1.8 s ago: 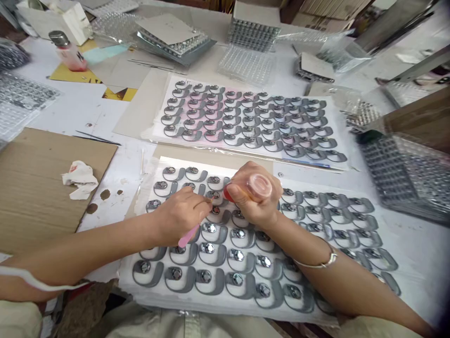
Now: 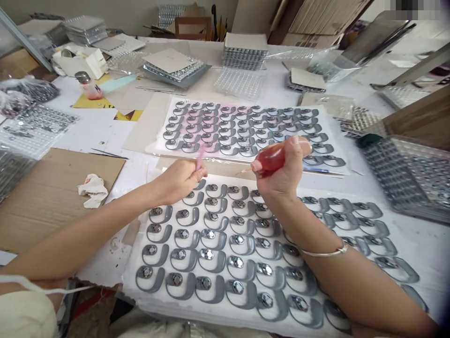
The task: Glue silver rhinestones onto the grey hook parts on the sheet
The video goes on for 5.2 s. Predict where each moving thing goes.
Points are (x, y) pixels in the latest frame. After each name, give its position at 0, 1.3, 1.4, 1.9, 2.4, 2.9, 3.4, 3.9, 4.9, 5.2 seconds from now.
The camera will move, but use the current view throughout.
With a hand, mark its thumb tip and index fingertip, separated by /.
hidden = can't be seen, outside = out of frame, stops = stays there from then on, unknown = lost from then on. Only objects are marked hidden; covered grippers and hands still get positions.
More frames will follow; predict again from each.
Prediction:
red glue squeeze bottle: (278, 157) (276, 143) (276, 142) (310, 171) (259, 197) (243, 208) stops
pink rhinestone picker stick: (200, 157) (182, 150) (177, 156) (193, 211) (190, 257) (190, 267) stops
left hand: (205, 170)/(203, 183) (193, 157)/(198, 163) (189, 164)/(194, 168) (207, 214)/(212, 210) (202, 235)/(210, 234) (206, 240)/(208, 238) (204, 238)/(206, 238) stops

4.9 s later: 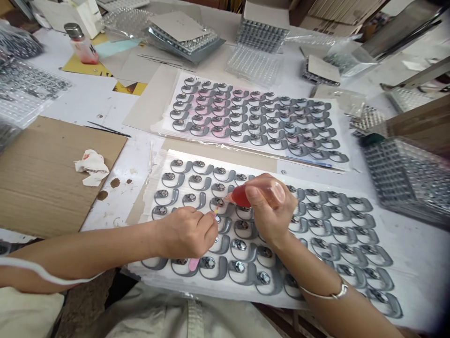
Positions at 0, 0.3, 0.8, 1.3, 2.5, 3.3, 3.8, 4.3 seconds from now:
red glue squeeze bottle: (257, 194) (258, 195) (261, 199) (263, 201) (264, 205) (262, 206) (259, 207) (257, 207)
pink rhinestone picker stick: (198, 250) (199, 250) (199, 250) (198, 250) (196, 246) (189, 225) (188, 222) (188, 220)
left hand: (212, 223)/(212, 223) (213, 221)/(214, 222) (214, 222)/(215, 221) (214, 222)/(214, 221) (209, 218)/(209, 223) (199, 204)/(202, 207) (198, 202)/(203, 203) (198, 201)/(203, 202)
right hand: (247, 186)/(244, 192) (248, 187)/(245, 193) (247, 189)/(247, 195) (247, 192)/(248, 198) (245, 196)/(248, 201) (245, 198)/(247, 201) (244, 200)/(245, 203) (243, 200)/(241, 203)

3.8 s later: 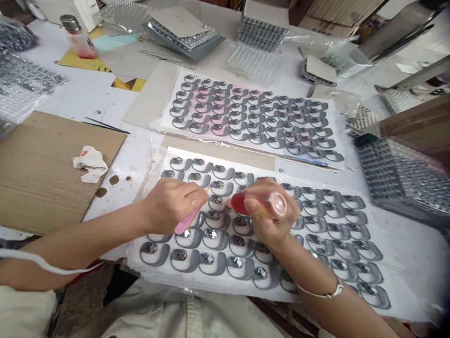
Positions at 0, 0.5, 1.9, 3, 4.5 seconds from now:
red glue squeeze bottle: (259, 204) (256, 204) (340, 167) (254, 211) (255, 215)
pink rhinestone picker stick: (188, 219) (188, 217) (192, 211) (191, 270) (191, 270)
left hand: (198, 198)/(203, 200) (198, 198)/(203, 199) (210, 205)/(216, 205) (206, 243)/(206, 242) (204, 242)/(206, 242)
right hand: (244, 197)/(244, 200) (242, 197)/(240, 200) (391, 138)/(340, 154) (239, 205)/(239, 209) (238, 207)/(240, 211)

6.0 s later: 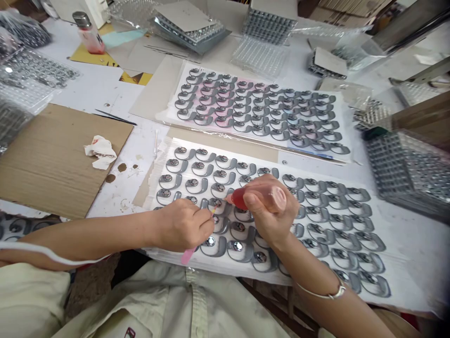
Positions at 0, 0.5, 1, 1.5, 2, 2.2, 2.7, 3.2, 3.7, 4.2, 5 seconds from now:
red glue squeeze bottle: (259, 198) (256, 199) (257, 199) (259, 203) (259, 208) (259, 210) (262, 213) (259, 213) (257, 214) (253, 213) (280, 204)
pink rhinestone picker stick: (193, 246) (193, 246) (192, 247) (192, 245) (191, 241) (191, 240) (192, 234) (184, 202) (178, 191) (178, 192) (171, 186)
left hand: (206, 221)/(204, 226) (206, 221)/(204, 227) (206, 220)/(204, 225) (205, 219)/(202, 224) (204, 220)/(203, 222) (204, 219)/(203, 221) (203, 217)/(204, 219) (202, 193)/(205, 194) (200, 182)/(204, 181) (199, 182)/(203, 182) (195, 178)/(197, 179)
right hand: (243, 192)/(247, 193) (241, 193)/(243, 195) (241, 192)/(241, 195) (241, 196)/(245, 200) (239, 202)/(244, 203) (239, 204)/(243, 203) (240, 207)/(245, 204) (239, 207)/(244, 204) (237, 209)/(242, 205) (235, 209)/(240, 204) (283, 198)/(270, 197)

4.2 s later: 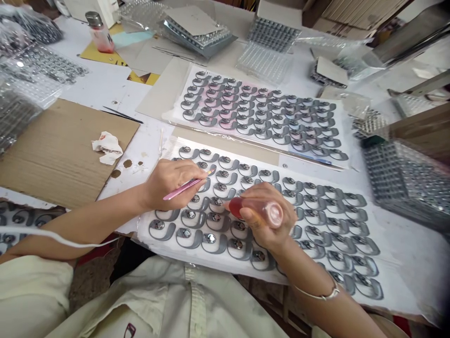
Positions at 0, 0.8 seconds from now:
red glue squeeze bottle: (256, 211) (282, 203)
right hand: (238, 207)/(243, 202) (285, 197)/(273, 196)

